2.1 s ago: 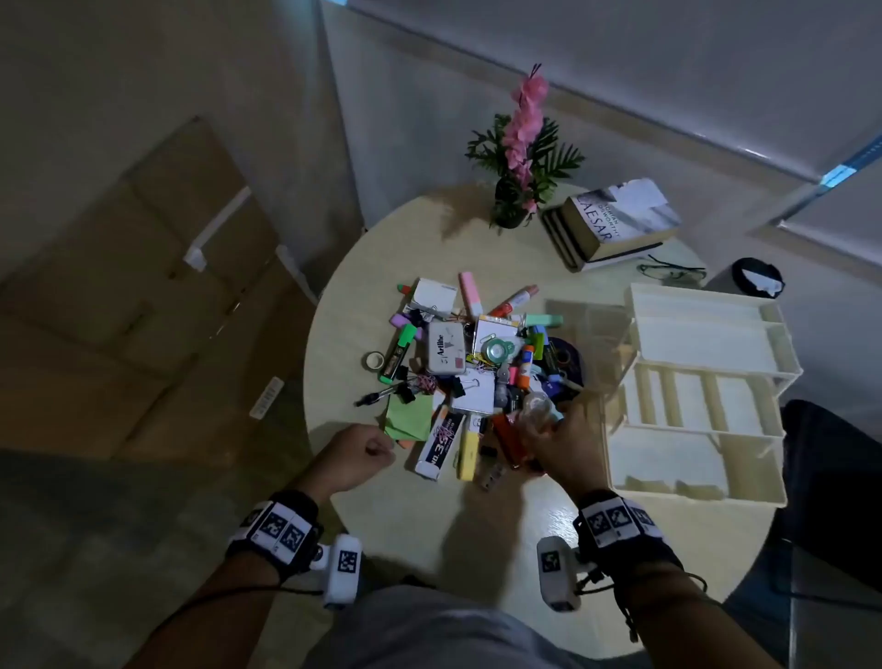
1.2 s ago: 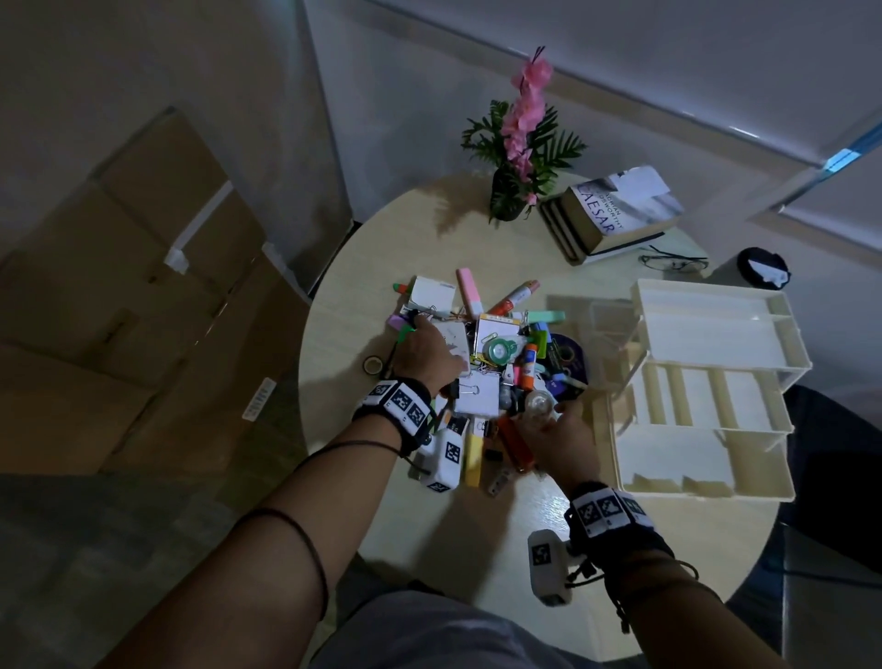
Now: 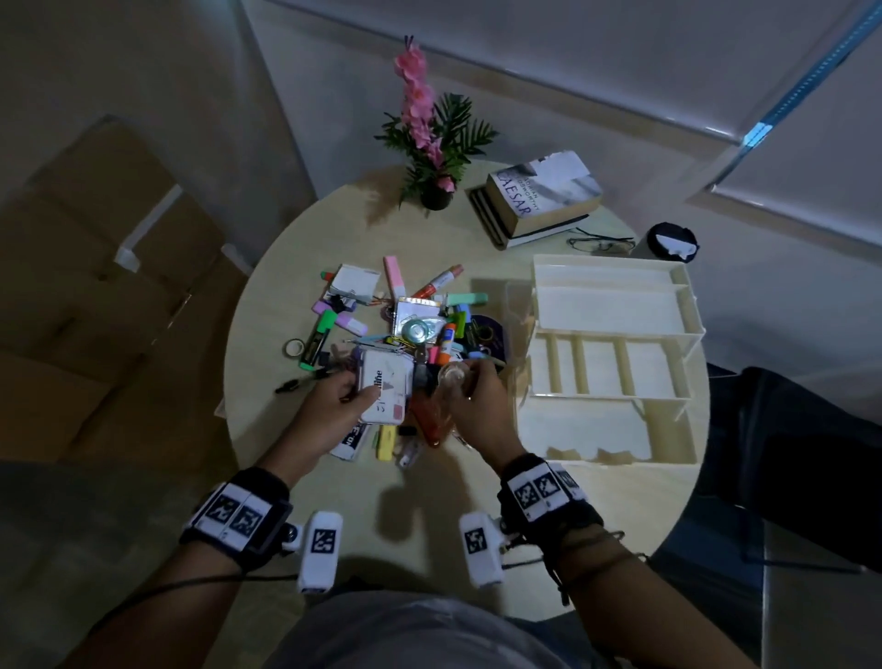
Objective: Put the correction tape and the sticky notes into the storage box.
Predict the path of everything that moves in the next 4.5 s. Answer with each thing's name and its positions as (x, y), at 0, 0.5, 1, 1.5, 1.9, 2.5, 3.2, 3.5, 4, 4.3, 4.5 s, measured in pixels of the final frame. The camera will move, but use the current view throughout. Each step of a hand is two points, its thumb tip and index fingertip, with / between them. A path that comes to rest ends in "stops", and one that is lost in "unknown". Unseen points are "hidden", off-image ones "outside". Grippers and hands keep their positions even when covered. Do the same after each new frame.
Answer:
white Artline stamp pad tin: (384, 385) (555, 433) (563, 427) (537, 419) (532, 419) (531, 417) (531, 417) (531, 417) (531, 417) hidden hidden
clear correction tape: (453, 377) (602, 435) (604, 416) (577, 408) (571, 411) (562, 408) (545, 407) (549, 407) stops
green correction tape: (416, 331) (416, 331) (416, 331) (416, 331) (416, 331) (416, 331) (450, 368) (467, 386) (501, 423) (548, 434) (544, 420)
left hand: (374, 388)/(380, 383) (540, 443)/(542, 425) (522, 441)/(510, 425) (521, 443)/(515, 445) (520, 444)/(512, 446) (449, 402)/(451, 398) (424, 332)/(420, 308) (415, 332)/(416, 323) (502, 423)/(488, 422) (548, 438)/(543, 447) (546, 423)/(539, 435)
right hand: (451, 376)/(462, 373) (567, 436)/(578, 437) (570, 418)/(571, 421) (543, 420)/(552, 418) (538, 411)/(550, 410) (539, 415)/(557, 423) (542, 417)/(550, 416) (544, 423)/(554, 414) (545, 424)/(556, 420) (552, 422)/(555, 422) (552, 422)/(553, 424)

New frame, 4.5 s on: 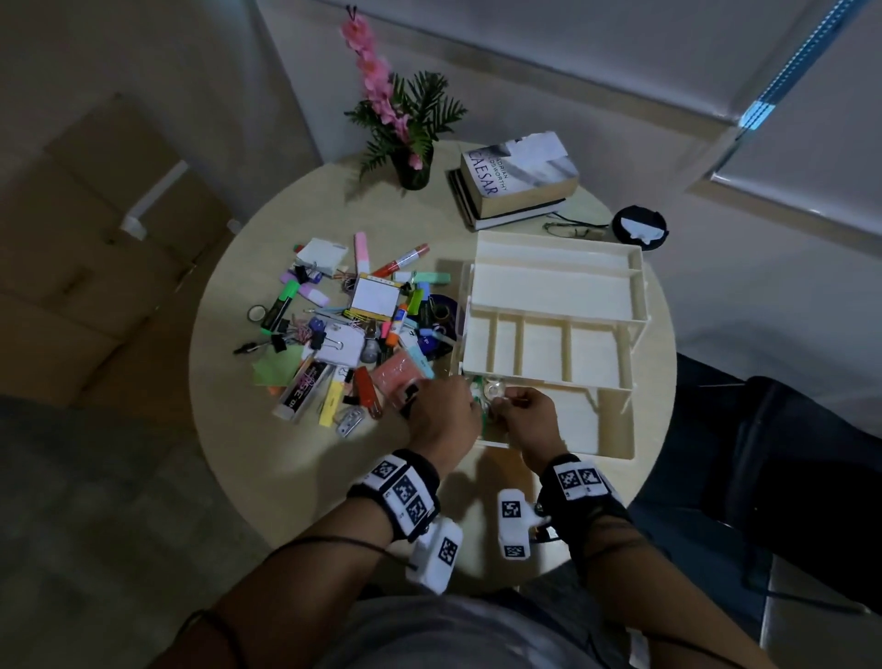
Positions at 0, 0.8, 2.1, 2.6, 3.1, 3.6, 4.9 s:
pink sticky note pack: (398, 377) (398, 377) (388, 372) (386, 369) (392, 369) (347, 336) (376, 373)
white notepad in yellow-edged pack: (375, 298) (375, 298) (375, 298) (377, 292) (382, 304) (373, 316) (403, 354)
white sticky note pad: (321, 254) (321, 254) (321, 254) (321, 254) (321, 254) (321, 254) (356, 280)
left hand: (476, 400)/(466, 412) (471, 424)/(478, 418) (295, 377)/(307, 376) (362, 294)/(361, 269) (368, 305)/(365, 277) (358, 299)/(361, 286) (338, 270)/(341, 264)
right hand: (497, 405)/(499, 407) (493, 398)/(501, 390) (378, 385)/(413, 371) (402, 393)/(401, 384) (402, 372)/(396, 368) (372, 292)/(368, 302) (402, 360)/(399, 362)

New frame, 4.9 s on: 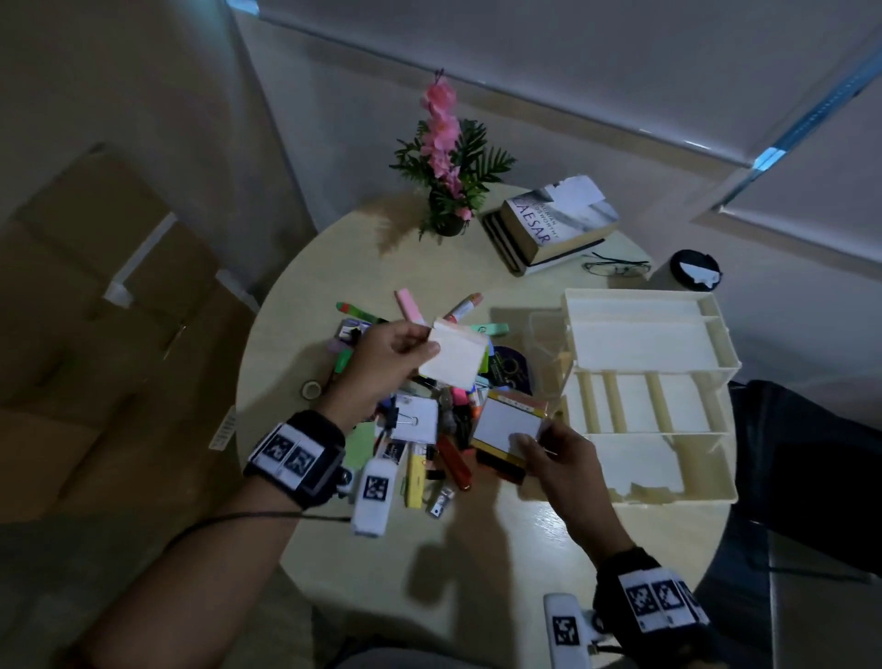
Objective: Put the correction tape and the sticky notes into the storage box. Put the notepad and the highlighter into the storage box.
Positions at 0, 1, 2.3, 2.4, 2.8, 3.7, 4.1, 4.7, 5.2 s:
pink sticky note pack: (504, 459) (650, 491) hidden hidden (616, 473) stops
white sticky note pad: (453, 355) (651, 462) hidden hidden (609, 451) stops
pale green sticky notes: (358, 446) (358, 446) (358, 446) (358, 446) (358, 446) (359, 453) (348, 463) (428, 422) (494, 465)
white plastic-wrapped notepad: (415, 419) (415, 419) (415, 419) (415, 419) (415, 419) (413, 411) (427, 416) (447, 453) (498, 465)
left hand: (433, 347)/(433, 338) (566, 483)/(554, 461) (442, 486)/(448, 479) (411, 487)/(414, 481) (344, 468)/(329, 464) (363, 461)/(333, 448) (340, 460)/(337, 470) (413, 439)/(420, 423) (477, 466)/(482, 469)
right hand: (521, 438)/(519, 441) (665, 467)/(668, 477) (602, 468)/(616, 490) (566, 465)/(569, 476) (436, 442)/(437, 412) (411, 437)/(421, 388) (449, 422)/(445, 415) (457, 447)/(460, 431) (505, 457)/(527, 438)

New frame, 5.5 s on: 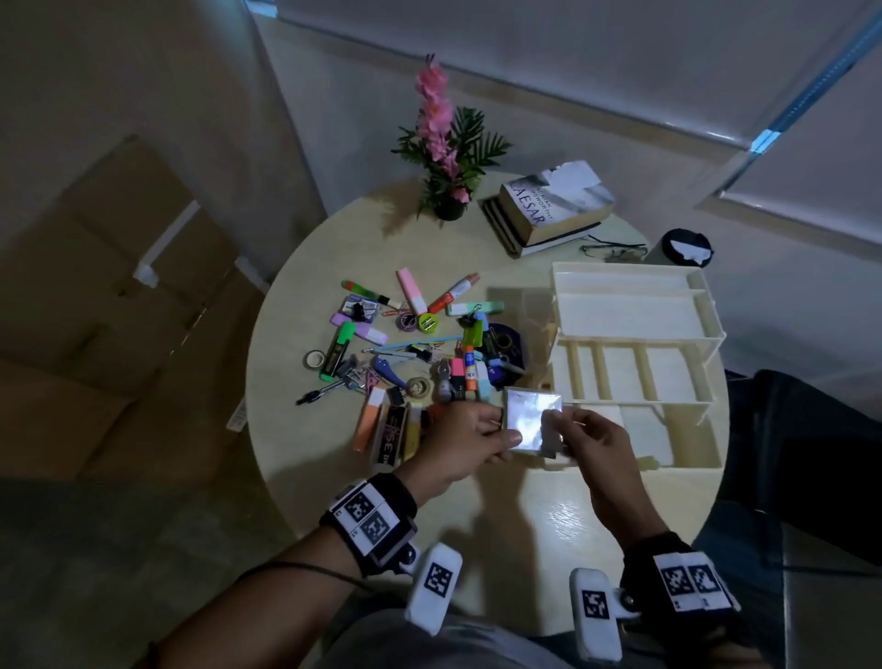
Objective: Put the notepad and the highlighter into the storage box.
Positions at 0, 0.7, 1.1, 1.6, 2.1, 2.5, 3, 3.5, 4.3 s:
pale green sticky notes: (529, 419) (622, 429) (595, 427) hidden hidden hidden hidden hidden hidden
white plastic-wrapped notepad: (532, 419) (623, 426) (594, 418) (603, 419) stops
small lime sticky notes: (473, 332) (473, 332) (473, 332) (473, 332) (476, 329) (478, 329) (496, 337) (614, 432) (593, 413)
left hand: (513, 435)/(515, 420) (549, 448)/(550, 425) (551, 450)/(547, 424) (553, 432)/(542, 422) (492, 333)/(474, 340) (491, 335)/(471, 342) (488, 337)/(490, 337) (582, 441)/(578, 427) (551, 466)/(558, 455)
right hand: (552, 415)/(550, 420) (639, 419)/(641, 435) (611, 409)/(615, 420) (620, 417)/(627, 438) (562, 433)/(559, 425) (578, 476)/(572, 464) (564, 437)/(562, 438) (623, 437)/(616, 427) (622, 411)/(621, 428)

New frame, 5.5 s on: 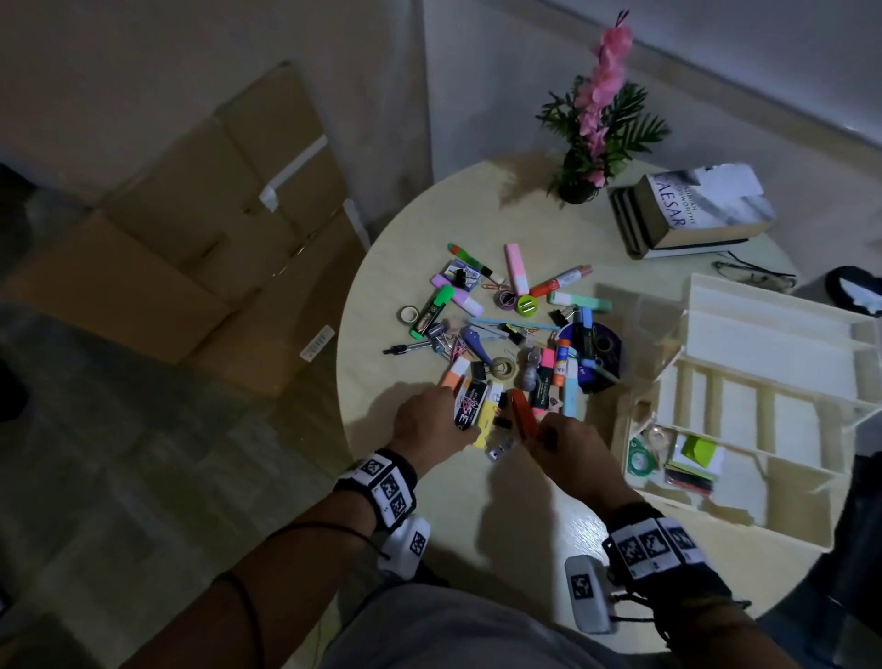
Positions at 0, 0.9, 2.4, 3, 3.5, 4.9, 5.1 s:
black and white staple box: (470, 404) (522, 382) (738, 510) (777, 477) (749, 468) (744, 477) (744, 477)
red stapler: (522, 415) hidden (543, 433) (661, 472) (688, 490) (777, 478) (781, 479)
left hand: (482, 427)/(453, 411) (525, 413)/(502, 397) (535, 425)/(556, 427) (649, 459)/(692, 470) (683, 479)/(724, 484) (717, 526)/(726, 513) (698, 517)/(713, 509)
right hand: (529, 442)/(542, 449) (517, 390)/(526, 412) (751, 517)/(727, 540) (774, 488)/(767, 504) (752, 481)/(753, 481) (788, 477)/(788, 495) (785, 478)/(789, 491)

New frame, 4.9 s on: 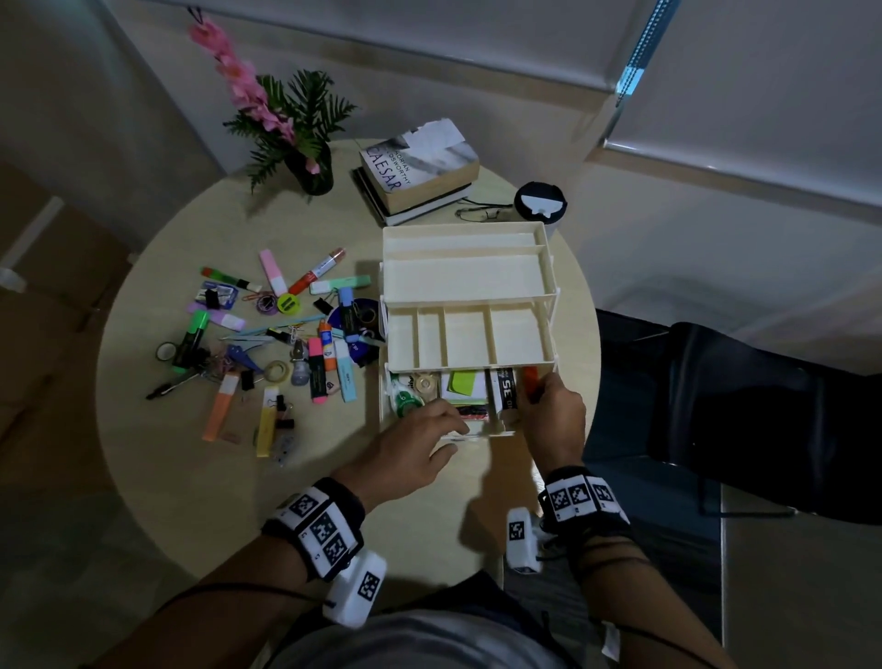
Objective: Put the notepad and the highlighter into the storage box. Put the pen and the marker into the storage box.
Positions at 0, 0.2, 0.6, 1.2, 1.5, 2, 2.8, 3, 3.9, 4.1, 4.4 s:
blue staple remover: (243, 359) (243, 359) (243, 359) (243, 359) (243, 359) (242, 358) (253, 358) (255, 372) (435, 397) (513, 400) (522, 391)
black and silver pen-like compass: (171, 385) (171, 385) (171, 385) (171, 385) (171, 385) (171, 385) hidden hidden (193, 365) (260, 357) (338, 361)
left hand: (456, 446)/(465, 431) (436, 444)/(448, 433) (371, 449)/(385, 438) (183, 407)/(183, 385) (174, 423)/(161, 391) (173, 411)/(163, 394) (190, 340)/(180, 341) (176, 366)/(170, 366) (169, 379)/(166, 386) (247, 366)/(249, 366) (327, 369)/(327, 374)
right hand: (526, 379)/(536, 394) (526, 380)/(536, 390) (524, 395)/(524, 390) (291, 328)/(291, 322) (257, 340)/(251, 310) (222, 369)/(250, 338) (252, 336)/(257, 369) (262, 357)/(256, 392) (448, 393)/(435, 404) (525, 400)/(519, 434) (533, 381)/(537, 420)

